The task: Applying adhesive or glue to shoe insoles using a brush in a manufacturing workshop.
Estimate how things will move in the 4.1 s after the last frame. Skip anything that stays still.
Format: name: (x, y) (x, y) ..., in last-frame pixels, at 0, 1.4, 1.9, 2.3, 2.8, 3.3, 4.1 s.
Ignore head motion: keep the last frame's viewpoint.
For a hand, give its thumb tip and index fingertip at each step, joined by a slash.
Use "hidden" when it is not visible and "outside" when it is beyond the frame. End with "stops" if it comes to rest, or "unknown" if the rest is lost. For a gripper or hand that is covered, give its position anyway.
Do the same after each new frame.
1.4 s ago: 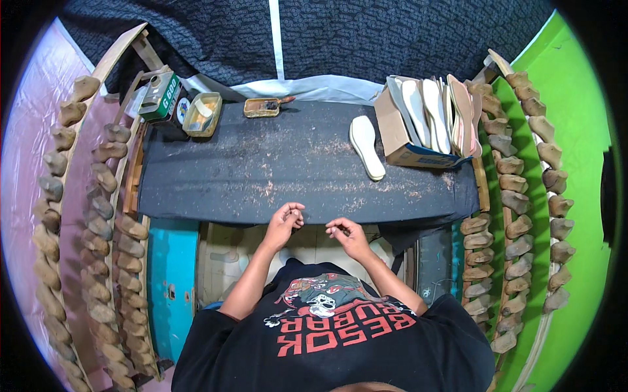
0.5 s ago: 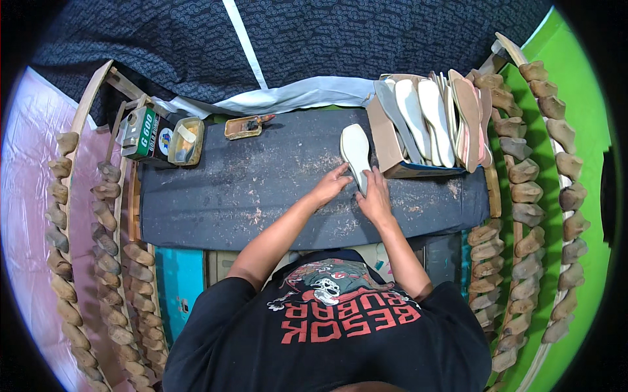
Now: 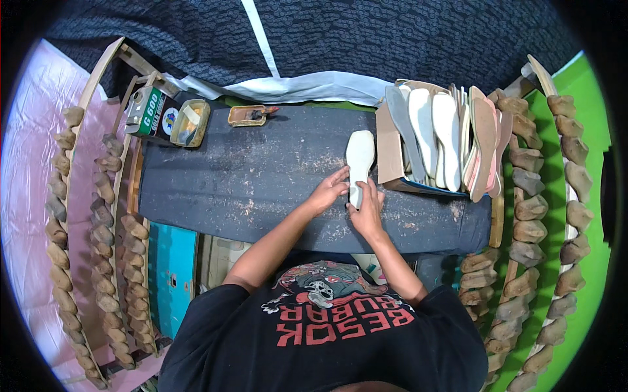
white insole with pink printed underside: (359, 167) (246, 179) (235, 187) (235, 181) (240, 182) (235, 179) (244, 164)
glue brush with red handle: (263, 112) (263, 112) (261, 110) (251, 108) (256, 110) (251, 104) (258, 100)
left hand: (350, 183)/(348, 167) (235, 157)/(259, 146) (223, 166)/(243, 153) (223, 163)/(242, 149) (229, 160)/(251, 150) (221, 159)/(238, 145) (229, 141)/(252, 130)
right hand: (351, 206)/(360, 183) (280, 137)/(287, 135) (266, 102)/(269, 102) (260, 102)/(260, 99) (269, 106)/(268, 101) (267, 105)/(264, 99) (283, 90)/(278, 89)

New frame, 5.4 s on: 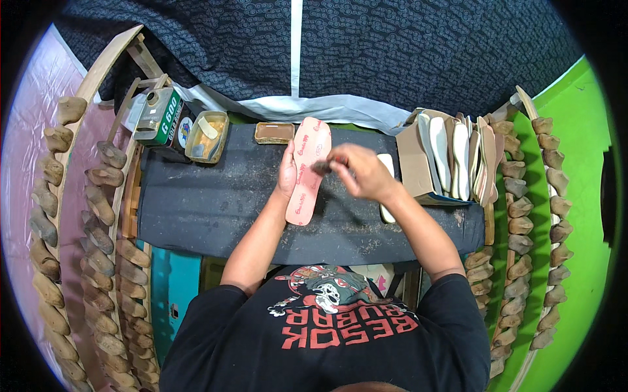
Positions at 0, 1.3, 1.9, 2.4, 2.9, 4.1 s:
white insole with pink printed underside: (308, 171) (265, 203) (287, 189) (297, 179) (302, 183) (311, 192)
glue brush with red handle: (332, 165) (293, 128) (314, 130) (307, 182) (308, 183) (315, 144)
left hand: (290, 140)/(318, 131) (241, 183)/(264, 170) (263, 164)/(290, 154) (277, 151)/(308, 145) (283, 155)/(315, 154) (299, 159)/(325, 153)
right hand: (336, 165)/(335, 159) (293, 125)/(294, 122) (333, 121)/(328, 118) (315, 188)/(312, 177) (314, 186)/(313, 177) (319, 133)/(320, 127)

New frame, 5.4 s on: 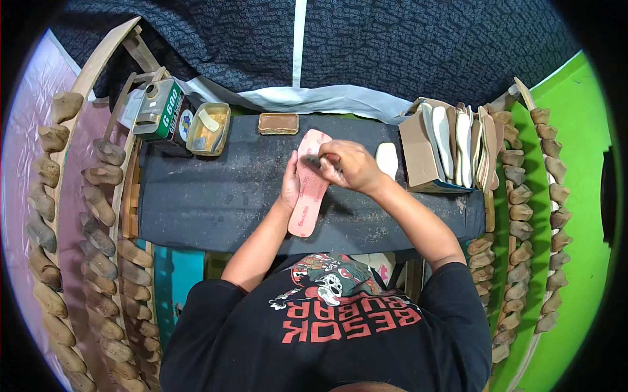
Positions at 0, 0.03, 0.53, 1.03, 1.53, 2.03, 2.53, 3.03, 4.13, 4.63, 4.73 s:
white insole with pink printed underside: (311, 183) (310, 184) (309, 177) (309, 174) (299, 178) (276, 186) (274, 172) (292, 133) (315, 134) stops
glue brush with red handle: (320, 161) (318, 163) (325, 168) (332, 171) (319, 159) (291, 111) (306, 94) (321, 146) (324, 171) stops
left hand: (293, 151)/(321, 145) (292, 150)/(320, 144) (285, 143)/(317, 135) (294, 146)/(317, 139) (279, 151)/(300, 144) (250, 171)/(272, 154) (249, 158)/(269, 140) (262, 115)/(291, 97) (288, 112)/(322, 101) stops
right hand: (323, 157)/(326, 147) (320, 165)/(322, 155) (327, 171)/(329, 162) (334, 175)/(334, 166) (321, 162)/(321, 152) (291, 107)/(293, 105) (312, 94)/(312, 89) (328, 153)/(323, 143) (327, 178)/(327, 166) stops

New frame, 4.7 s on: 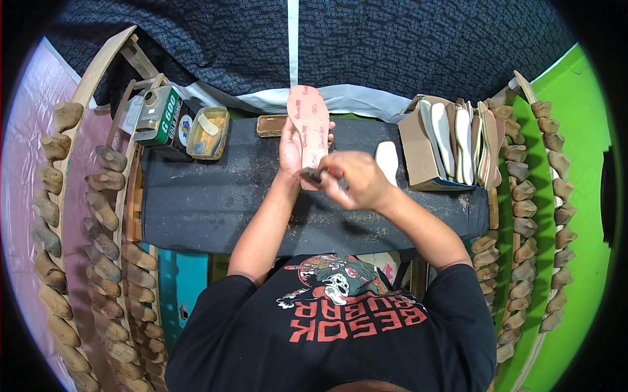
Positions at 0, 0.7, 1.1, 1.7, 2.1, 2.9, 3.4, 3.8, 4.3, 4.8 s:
white insole with pink printed underside: (312, 136) (319, 128) (314, 130) (321, 131) (317, 131) (330, 138) (332, 139) (317, 136) stops
glue brush with red handle: (321, 177) (345, 140) (344, 167) (354, 139) (348, 172) (343, 133) (342, 130) (333, 178) (355, 170) (361, 169)
left hand: (288, 117)/(320, 109) (290, 111)/(326, 102) (285, 113)/(317, 100) (296, 114)/(328, 104) (290, 114)/(320, 102) (307, 119)/(333, 109) (308, 120)/(334, 111) (291, 120)/(320, 109) stops
right hand: (325, 181)/(323, 172) (349, 141)/(349, 134) (351, 166)/(350, 159) (360, 136)/(361, 131) (353, 169)/(353, 165) (349, 129)/(353, 125) (348, 127)/(352, 122) (339, 171)/(341, 165) (360, 166)/(361, 162) (364, 165)/(368, 161)

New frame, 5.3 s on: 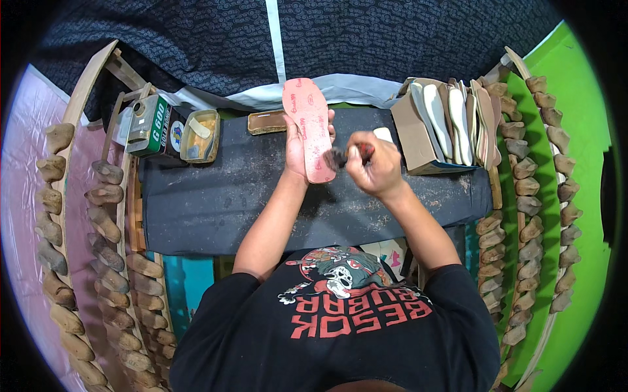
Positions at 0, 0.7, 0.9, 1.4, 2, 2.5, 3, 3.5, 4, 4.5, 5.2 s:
white insole with pink printed underside: (312, 129) (264, 170) (253, 179) (246, 187) (289, 166) (296, 175) (314, 195) (278, 276) (267, 357) (277, 370) (277, 372)
glue brush with red handle: (346, 155) (308, 117) (291, 112) (286, 117) stops
left hand: (282, 116)/(314, 102) (238, 164)/(260, 149) (226, 174)/(247, 157) (221, 183)/(252, 169) (267, 156)/(306, 155) (265, 165)/(290, 156) (266, 218)/(287, 222) (251, 302)/(253, 291) (255, 372)/(249, 362) (269, 383)/(269, 372) (276, 383)/(271, 378)
right hand: (353, 148)/(351, 144) (324, 111)/(322, 111) (309, 105)/(306, 109) (302, 110)/(302, 115) (322, 166)/(309, 172) (322, 185)/(300, 196) (342, 191)/(323, 212) (297, 248)/(298, 273) (272, 338)/(283, 346) (274, 359)/(281, 351) (289, 356)/(271, 353)

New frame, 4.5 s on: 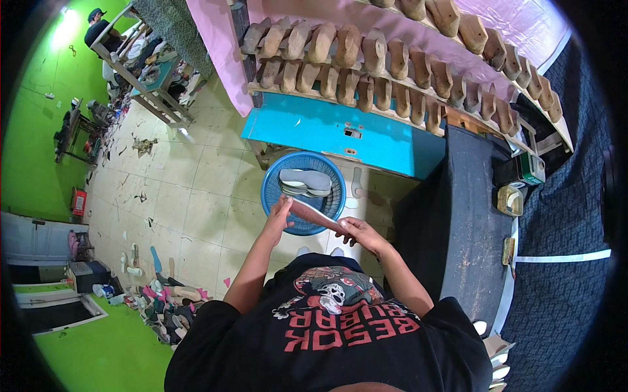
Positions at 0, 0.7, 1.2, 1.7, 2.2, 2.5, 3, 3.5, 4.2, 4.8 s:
white insole with pink printed underside: (314, 216) (300, 212) (298, 187) (297, 180) (299, 179) (304, 180) stops
left hand: (288, 198)/(288, 197) (270, 201)/(273, 194) (281, 183)/(280, 180) (285, 179)/(278, 175) (291, 186)/(284, 173) (296, 195)/(292, 178) (297, 198)/(295, 180) (300, 200)/(301, 183) (297, 201)/(299, 184) (298, 206)/(296, 205)
right hand: (342, 221)/(336, 227) (323, 232)/(328, 212) (320, 202)/(322, 190) (319, 188)/(318, 180) (317, 193)/(317, 181) (318, 202)/(319, 184) (313, 204)/(315, 185) (311, 206)/(315, 184) (337, 221)/(336, 207) (319, 222)/(325, 204)

